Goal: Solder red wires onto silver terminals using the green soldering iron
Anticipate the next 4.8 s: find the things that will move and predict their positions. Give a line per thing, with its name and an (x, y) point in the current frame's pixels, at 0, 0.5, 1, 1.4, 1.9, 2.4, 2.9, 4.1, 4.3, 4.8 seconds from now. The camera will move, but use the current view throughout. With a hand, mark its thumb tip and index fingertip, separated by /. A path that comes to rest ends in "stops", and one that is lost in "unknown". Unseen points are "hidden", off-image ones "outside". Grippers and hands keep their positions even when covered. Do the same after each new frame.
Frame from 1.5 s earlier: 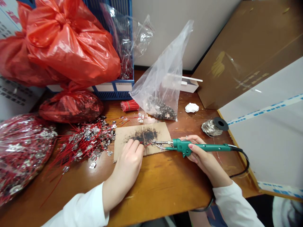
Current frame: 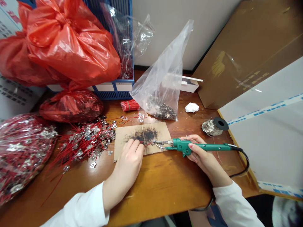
green soldering iron: (188, 147) (189, 146) (190, 146) (191, 144) (192, 144) (192, 144) (192, 144) (196, 141) (198, 140) (201, 139)
right hand: (188, 143)/(187, 140) (188, 143)/(187, 140) (190, 142)/(189, 139) (191, 141)/(190, 138) (192, 140)/(191, 137) (191, 140)/(190, 138) (192, 141)/(190, 137) (196, 137)/(194, 134) (199, 136)/(195, 133) (204, 133)/(198, 131)

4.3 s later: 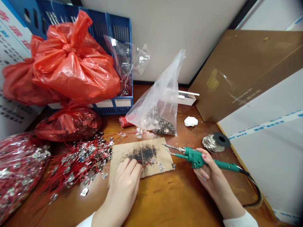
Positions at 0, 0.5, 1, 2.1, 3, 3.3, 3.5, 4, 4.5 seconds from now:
green soldering iron: (200, 159) (203, 158) (204, 155) (202, 158) (205, 157) (206, 157) (206, 157) (207, 156) (208, 156)
red wire with silver terminal: (145, 165) (145, 165) (144, 165) (62, 168) hidden hidden hidden hidden hidden
left hand: (138, 169)/(142, 174) (137, 168)/(142, 174) (139, 167)/(141, 173) (62, 170)/(65, 172) (156, 170)/(160, 173) (158, 163)/(161, 169) (158, 162)/(163, 170) (167, 161)/(168, 166) (158, 158)/(164, 165)
right hand: (201, 154)/(197, 151) (206, 152)/(199, 149) (209, 152)/(203, 148) (207, 154)/(200, 149) (210, 153)/(204, 149) (211, 152)/(204, 148) (213, 153)/(205, 149) (213, 152)/(206, 149) (215, 153)/(207, 149)

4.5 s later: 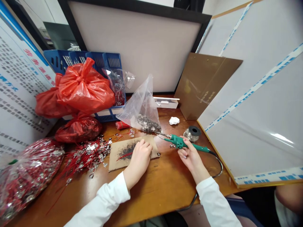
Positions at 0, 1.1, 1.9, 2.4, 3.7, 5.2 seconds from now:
green soldering iron: (181, 143) (183, 143) (181, 144) (176, 145) (175, 146) (180, 145)
short red wire: hidden hidden (127, 155) (135, 145) (137, 150) (147, 152)
left hand: (146, 149)/(151, 155) (127, 145)/(137, 144) (122, 154)/(122, 158) (128, 146)/(130, 150) (132, 148)/(132, 153) (139, 155)/(146, 155)
right hand: (183, 139)/(182, 138) (183, 139)/(182, 138) (182, 140)/(181, 139) (176, 142)/(175, 141) (176, 142)/(175, 141) (181, 140)/(179, 139)

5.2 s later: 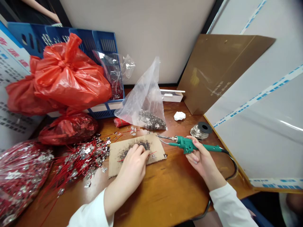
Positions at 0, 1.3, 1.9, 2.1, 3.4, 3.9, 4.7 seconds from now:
green soldering iron: (191, 145) (181, 168) (180, 171) (180, 171) (181, 175) (179, 177) (179, 178)
short red wire: (151, 153) (139, 153) stops
left hand: (143, 157)/(150, 156) (135, 153)/(138, 156) stops
right hand: (193, 140)/(188, 138) (182, 163)/(179, 158) (179, 168)/(176, 161) (178, 168)/(176, 161) (180, 172)/(177, 163) (177, 174)/(174, 167) (177, 176)/(174, 170)

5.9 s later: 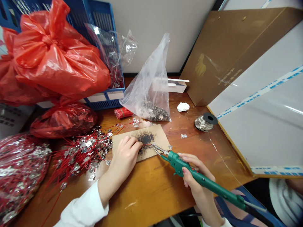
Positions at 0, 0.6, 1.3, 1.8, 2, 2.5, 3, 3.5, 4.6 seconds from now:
green soldering iron: (187, 170) (187, 173) (186, 177) (186, 180) (188, 171) (187, 174) (188, 174) (186, 178) (188, 171)
short red wire: (145, 145) (146, 145) (146, 146) (146, 146) (146, 146) (145, 146) (143, 144) (137, 141) (137, 142)
left hand: (139, 146)/(142, 147) (140, 146)/(143, 147) (139, 147)/(142, 147) (140, 146)/(142, 147) (139, 146)/(142, 147) (140, 146)/(142, 148) (138, 146)/(140, 147) (132, 143)/(135, 144) (131, 143)/(134, 144)
right hand: (185, 166)/(183, 162) (183, 171)/(182, 164) (182, 175)/(180, 169) (181, 178)/(180, 171) (185, 174)/(188, 169) (188, 184)/(191, 184) (189, 182)/(192, 182) (187, 184)/(189, 183) (190, 173)/(189, 165)

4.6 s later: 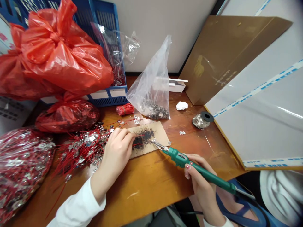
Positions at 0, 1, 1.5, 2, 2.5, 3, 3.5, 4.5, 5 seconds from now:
green soldering iron: (187, 163) (187, 164) (187, 165) (187, 165) (196, 153) (196, 148) (192, 148) (188, 151) (188, 151)
short red wire: (139, 137) (140, 137) (140, 137) (140, 137) (140, 137) (139, 137) (147, 140) stops
left hand: (134, 138)/(136, 139) (135, 139)/(137, 140) (136, 139)/(138, 139) (135, 139)/(138, 139) (135, 138)/(137, 139) (135, 139)/(138, 139) (143, 140)/(145, 142) stops
right hand: (188, 165)/(187, 158) (187, 167)/(187, 161) (186, 167)/(186, 161) (187, 168)/(187, 160) (197, 153)/(196, 148) (198, 146)/(194, 139) (194, 147)/(188, 139) (189, 149)/(184, 143) (189, 149)/(184, 143)

